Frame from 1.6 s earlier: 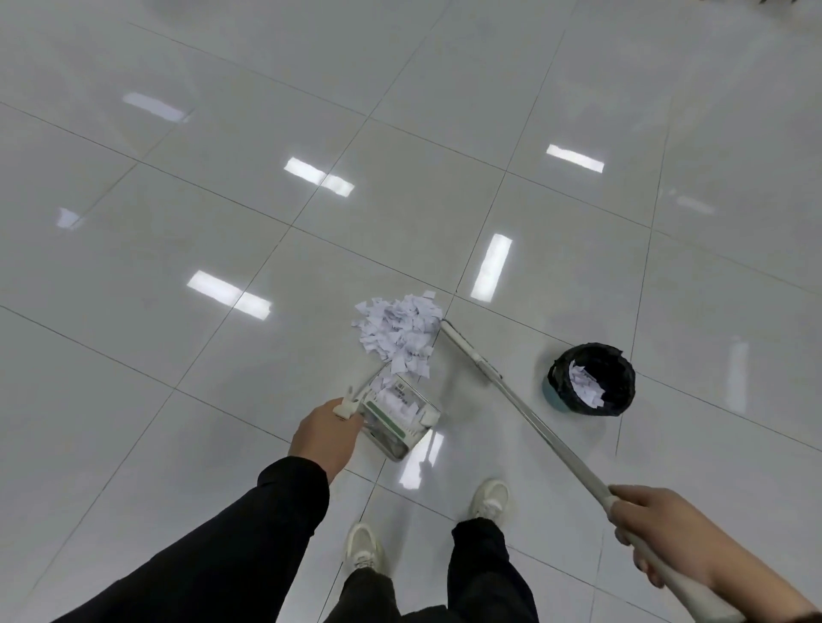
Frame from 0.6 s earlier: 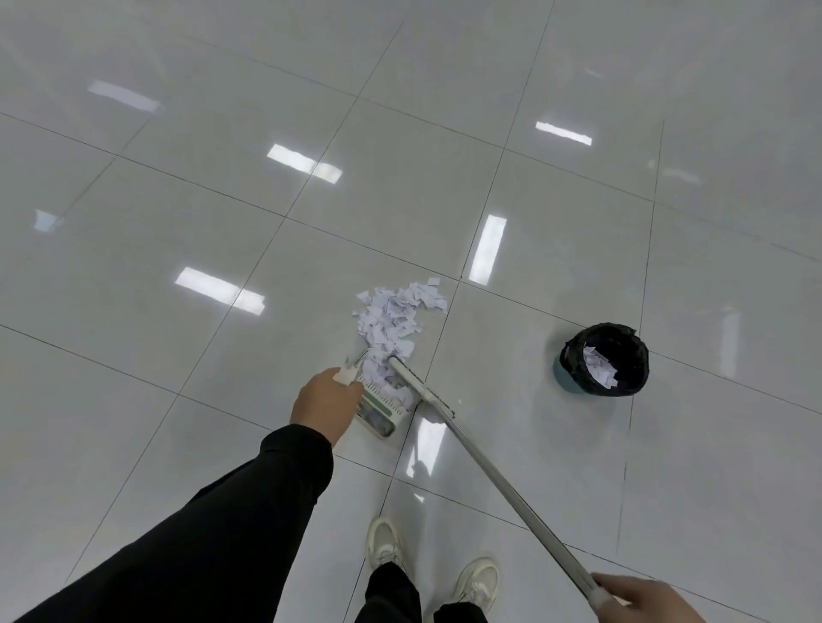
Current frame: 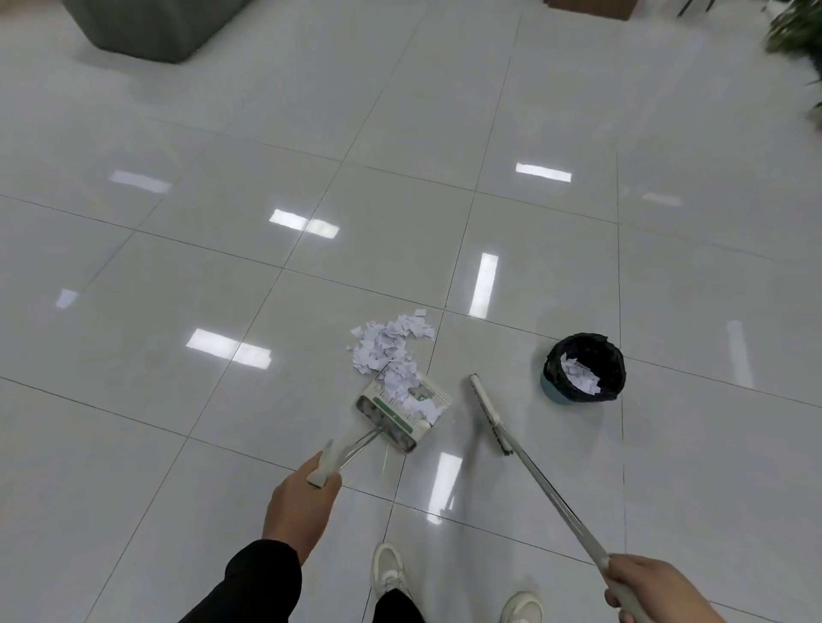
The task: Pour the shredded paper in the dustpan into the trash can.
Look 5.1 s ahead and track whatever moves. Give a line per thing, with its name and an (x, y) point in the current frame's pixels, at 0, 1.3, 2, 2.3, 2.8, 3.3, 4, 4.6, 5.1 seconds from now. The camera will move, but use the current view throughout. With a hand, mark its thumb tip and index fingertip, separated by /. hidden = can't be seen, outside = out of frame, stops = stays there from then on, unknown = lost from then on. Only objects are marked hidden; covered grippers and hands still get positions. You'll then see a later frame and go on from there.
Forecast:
long-handled broom with green tip: (539, 478) outside (811, 583) (812, 583) outside outside outside outside outside
long-handled white dustpan: (398, 411) (777, 394) (765, 371) (788, 372) outside outside outside outside outside
left hand: (335, 473)/(340, 448) (725, 439)/(725, 419) (658, 497)/(690, 458) (668, 498)/(707, 464) (701, 504)/(741, 473) (817, 488)/outside outside outside outside
right hand: (618, 592)/(623, 618) outside outside outside outside outside outside outside outside

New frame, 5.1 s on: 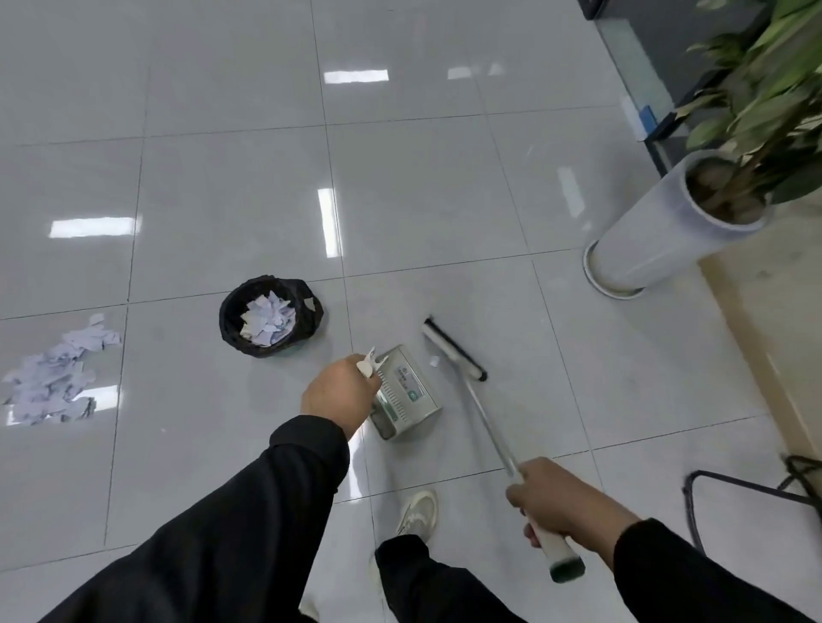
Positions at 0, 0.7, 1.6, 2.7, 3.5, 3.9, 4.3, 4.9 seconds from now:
long-handled broom with green tip: (491, 430) (323, 547) outside outside outside outside outside outside
long-handled white dustpan: (401, 392) (228, 469) outside outside outside outside outside outside
pile of shredded white paper: (57, 375) (57, 375) (57, 375) outside outside outside outside outside
left hand: (375, 373)/(374, 372) (180, 472)/(184, 484) outside outside outside outside outside outside
right hand: (518, 499)/(516, 498) outside outside outside outside outside outside outside

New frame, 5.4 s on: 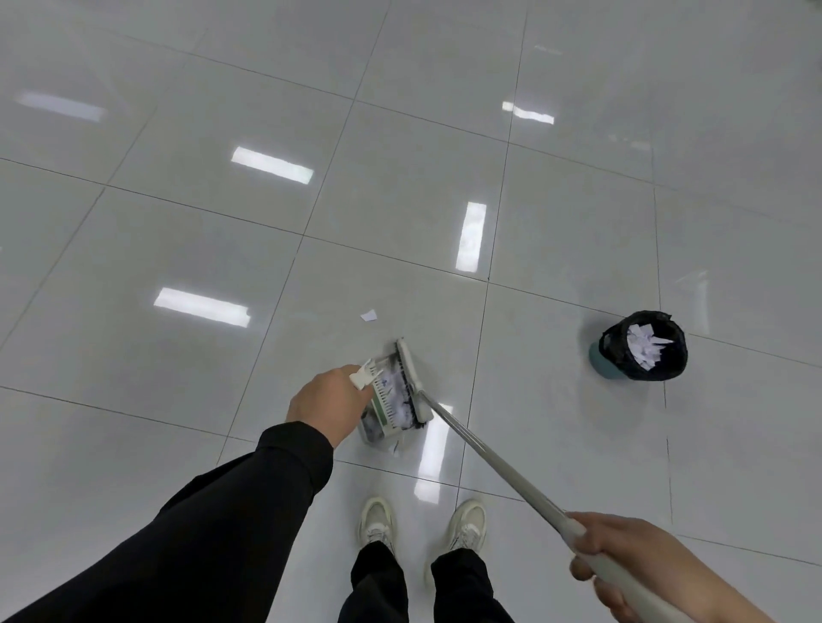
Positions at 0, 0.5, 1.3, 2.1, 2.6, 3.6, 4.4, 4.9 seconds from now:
long-handled broom with green tip: (495, 462) (453, 355) (453, 505) outside outside outside outside outside
long-handled white dustpan: (388, 402) (322, 396) (309, 426) (219, 611) (184, 591) (678, 437) outside outside
pile of shredded white paper: (398, 401) (330, 389) (320, 416) (229, 606) (191, 588) (662, 423) outside outside
left hand: (369, 379)/(368, 382) (279, 390)/(274, 413) (247, 420)/(246, 437) (158, 601)/outside (156, 579)/(157, 585) (607, 397)/(593, 414) outside (749, 376)/(791, 362)
right hand: (577, 561)/(565, 564) (503, 403)/(497, 406) outside/(527, 601) outside outside outside outside outside

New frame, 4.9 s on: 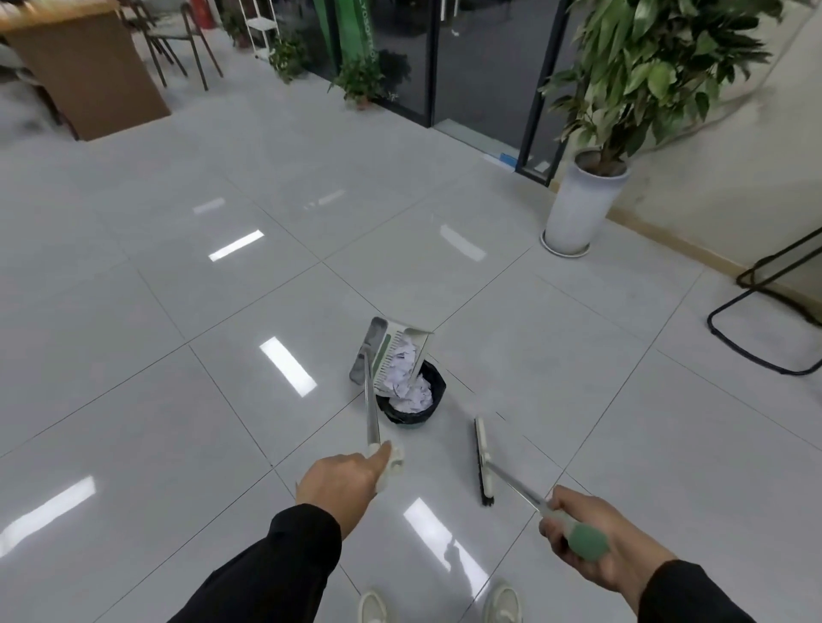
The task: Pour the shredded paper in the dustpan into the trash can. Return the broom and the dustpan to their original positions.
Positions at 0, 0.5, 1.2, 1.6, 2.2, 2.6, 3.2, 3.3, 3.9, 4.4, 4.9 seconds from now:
long-handled broom with green tip: (516, 486) (539, 481) (585, 488) (584, 484) (534, 501) (434, 551) (290, 511) (285, 497) (358, 483) (400, 477) (301, 419)
long-handled white dustpan: (387, 360) (412, 353) (477, 341) (482, 338) (369, 397) (289, 521) (277, 571) (270, 563) (330, 538) (376, 563) (296, 498)
pile of shredded white paper: (401, 366) (430, 379) (408, 386) stops
left hand: (349, 528)/(369, 472) (374, 515)/(404, 470) (455, 468)/(473, 436) (446, 457)/(468, 421) (347, 459)/(351, 418) (249, 511)/(253, 506) (291, 493)/(276, 497) (294, 479)/(278, 484) (347, 484)/(336, 494) (380, 488)/(369, 502) (295, 415)/(275, 425)
right hand: (549, 513)/(547, 510) (563, 505)/(559, 503) (610, 518)/(599, 517) (603, 515)/(594, 513) (549, 539)/(547, 536) (442, 562)/(444, 561) (292, 445)/(292, 458) (274, 448)/(287, 440) (345, 420)/(361, 467) (365, 426)/(380, 444) (317, 404)/(327, 385)

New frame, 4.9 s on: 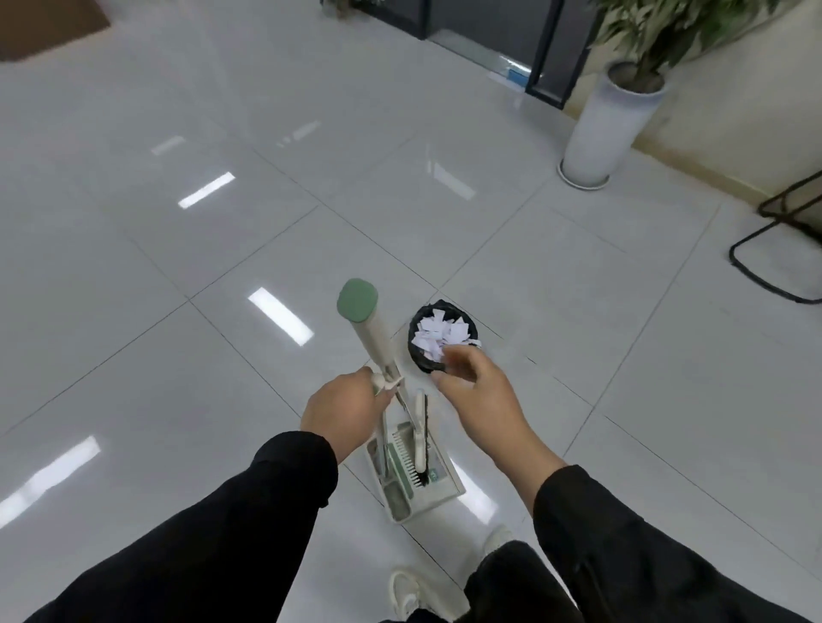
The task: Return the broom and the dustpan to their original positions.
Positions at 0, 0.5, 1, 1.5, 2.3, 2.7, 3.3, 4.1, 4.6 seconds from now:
long-handled broom with green tip: (396, 385) (323, 298) (285, 282) (277, 295) (301, 285) (307, 287) (288, 272) (269, 257) (202, 186)
long-handled white dustpan: (411, 473) (343, 355) (319, 322) (318, 346) (352, 352) (357, 349) (349, 350) (292, 299) (246, 254)
small trash can with black liner: (443, 337) (443, 337) (443, 337) (443, 337) (443, 337) (447, 338) (431, 317) (405, 273) (350, 195)
pile of shredded white paper: (441, 334) (441, 334) (441, 334) (441, 334) (441, 334) (446, 338) (428, 316) (400, 271) (346, 190)
left hand: (394, 382)/(370, 395) (316, 293)/(300, 308) (274, 294)/(275, 280) (293, 344)/(285, 328) (311, 313)/(317, 326) (311, 312)/(316, 324) (320, 319)/(317, 327) (272, 297)/(266, 299) (203, 215)/(189, 226)
right hand: (434, 371)/(438, 348) (421, 316)/(418, 317) (388, 313)/(385, 319) (350, 320)/(347, 322) (418, 334)/(415, 337) (456, 364)/(461, 366) (438, 336)/(436, 340) (412, 290)/(413, 295) (359, 202)/(353, 205)

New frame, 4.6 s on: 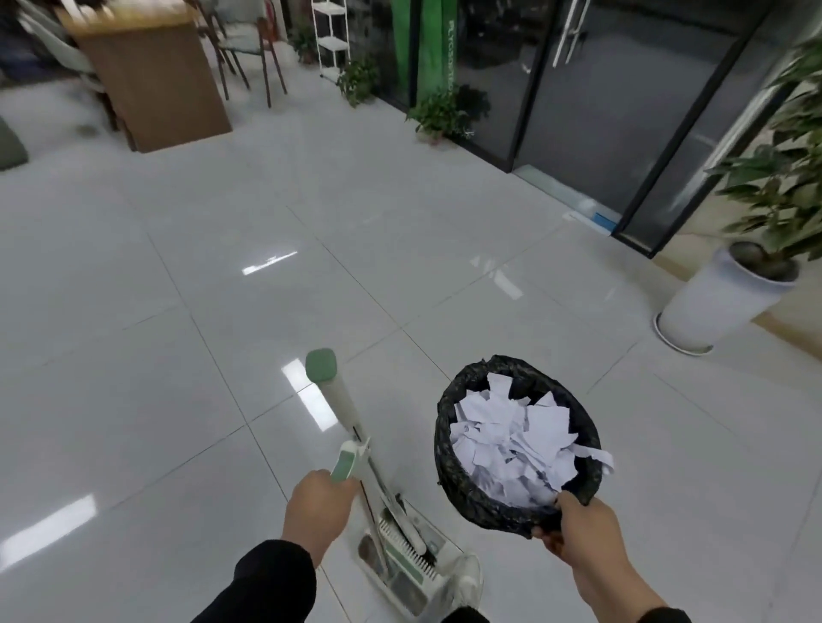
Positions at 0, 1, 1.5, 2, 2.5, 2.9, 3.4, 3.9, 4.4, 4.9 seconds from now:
long-handled broom with green tip: (366, 456) (281, 82) (285, 27) outside outside outside outside outside (364, 2) (368, 6)
long-handled white dustpan: (405, 559) (302, 119) (308, 56) (294, 20) (307, 0) outside outside outside (363, 11) (366, 14)
small trash can with black liner: (519, 446) (378, 121) (361, 68) (344, 40) (346, 28) (350, 19) (355, 14) (370, 25) (375, 36) (375, 39)
pile of shredded white paper: (516, 442) (374, 113) (358, 60) (341, 33) (343, 21) (348, 14) (354, 9) (370, 20) (375, 32) (375, 35)
left hand: (351, 477)/(336, 502) (274, 103)/(269, 107) (279, 36)/(274, 45) (279, 10)/(275, 12) outside outside outside outside (361, 10)/(360, 11) (365, 13)/(365, 14)
right hand: (563, 505)/(550, 501) (399, 142)/(393, 146) (378, 82)/(373, 85) (354, 50)/(352, 54) (352, 37)/(350, 40) (355, 25)/(355, 31) (356, 21)/(354, 21) (370, 30)/(369, 30) (370, 39)/(370, 41) (372, 43)/(371, 43)

